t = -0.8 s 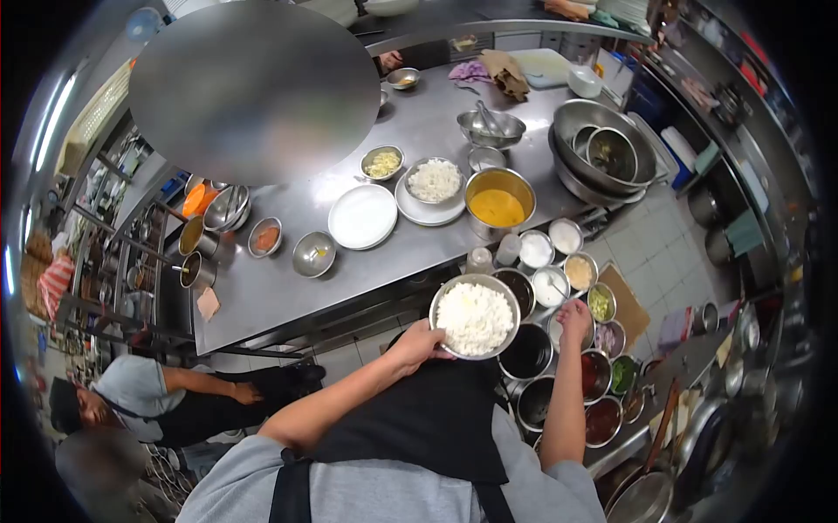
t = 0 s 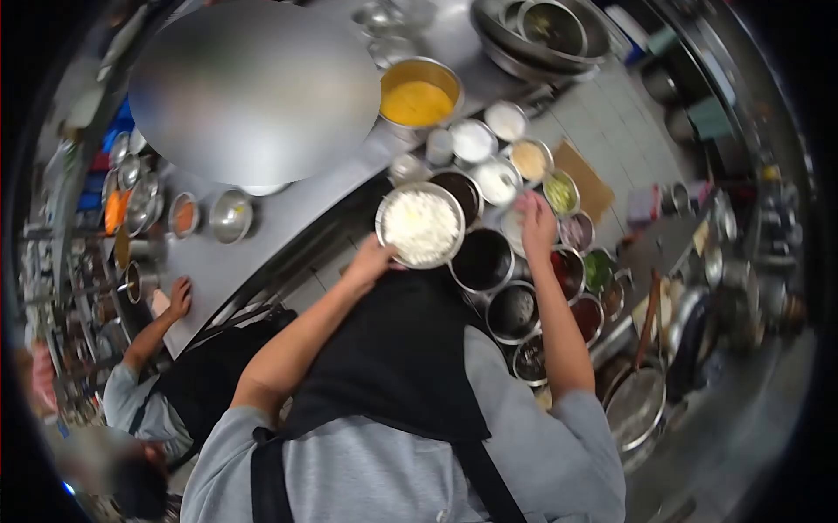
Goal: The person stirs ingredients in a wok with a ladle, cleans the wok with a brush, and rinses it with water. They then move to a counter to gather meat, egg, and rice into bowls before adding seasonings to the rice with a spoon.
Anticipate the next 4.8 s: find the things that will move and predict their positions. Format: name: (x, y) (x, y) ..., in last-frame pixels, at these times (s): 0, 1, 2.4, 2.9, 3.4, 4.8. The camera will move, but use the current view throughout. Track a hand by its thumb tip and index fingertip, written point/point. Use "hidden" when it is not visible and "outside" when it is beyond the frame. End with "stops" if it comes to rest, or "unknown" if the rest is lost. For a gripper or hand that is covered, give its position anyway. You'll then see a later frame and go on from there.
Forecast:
small metal seasoning spoon: (507, 184) (503, 178) (480, 143) stops
right hand: (529, 199)/(526, 193) (529, 187)/(522, 184) (502, 146)/(495, 145) (521, 162)/(513, 158) (522, 172)/(514, 165) (559, 196)/(552, 188)

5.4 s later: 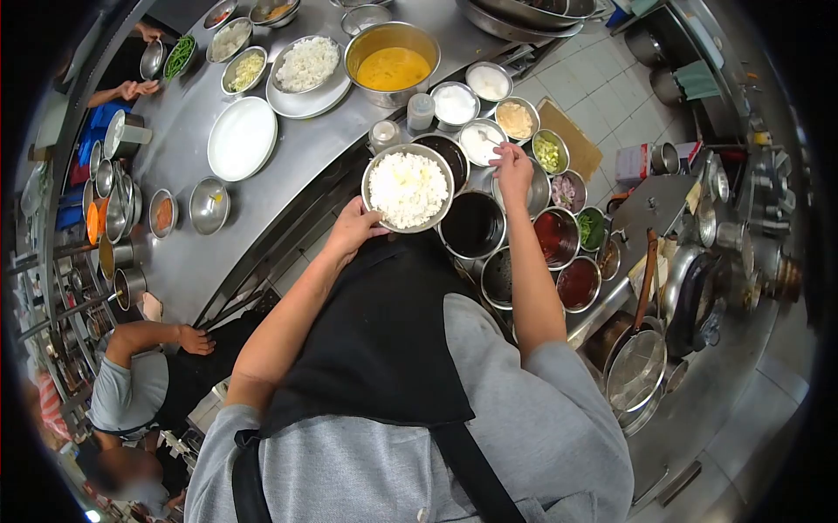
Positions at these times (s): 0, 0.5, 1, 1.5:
steel bowl of white rice: (407, 188) (410, 187) (429, 180) (423, 180)
small metal seasoning spoon: (490, 140) (490, 145) (516, 124) (519, 126)
left hand: (382, 211)/(382, 204) (386, 209)/(388, 199) (398, 202)/(402, 191) (393, 201)/(396, 193)
right hand: (509, 148)/(503, 144) (529, 167)/(520, 160) (528, 126)/(522, 125) (543, 146)/(537, 140)

